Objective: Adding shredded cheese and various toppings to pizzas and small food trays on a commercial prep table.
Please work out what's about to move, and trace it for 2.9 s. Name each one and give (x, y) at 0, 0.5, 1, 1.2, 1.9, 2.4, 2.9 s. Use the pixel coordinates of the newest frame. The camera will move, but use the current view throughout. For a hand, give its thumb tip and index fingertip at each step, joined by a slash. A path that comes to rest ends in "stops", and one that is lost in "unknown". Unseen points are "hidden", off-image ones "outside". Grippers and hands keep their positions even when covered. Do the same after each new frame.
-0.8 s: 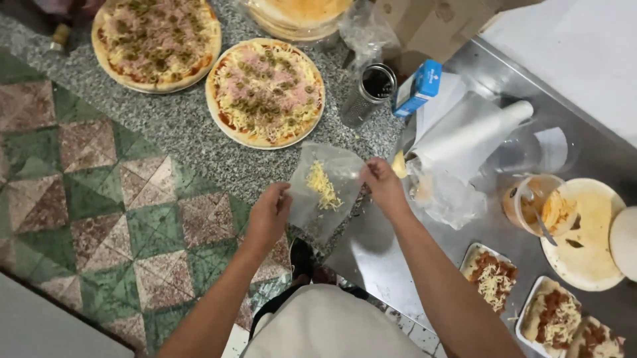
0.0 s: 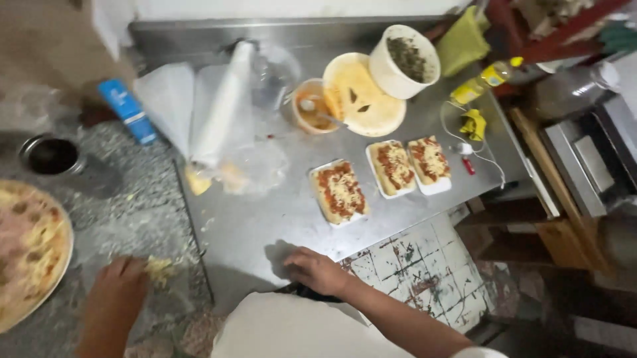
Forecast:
pinch of shredded cheese: hidden (88, 279) (302, 197) (377, 169) (402, 160) hidden hidden
left hand: (143, 282)/(144, 271) (93, 284)/(92, 272) (306, 203)/(302, 193) (380, 170)/(382, 169) (400, 164)/(403, 157) (421, 179)/(432, 162) (395, 223)/(405, 208)
right hand: (293, 275)/(285, 265) (375, 287)/(366, 280) (409, 290)/(405, 282) (434, 280)/(428, 273) (447, 269)/(441, 264) (451, 269)/(445, 263) (427, 258)/(418, 252)

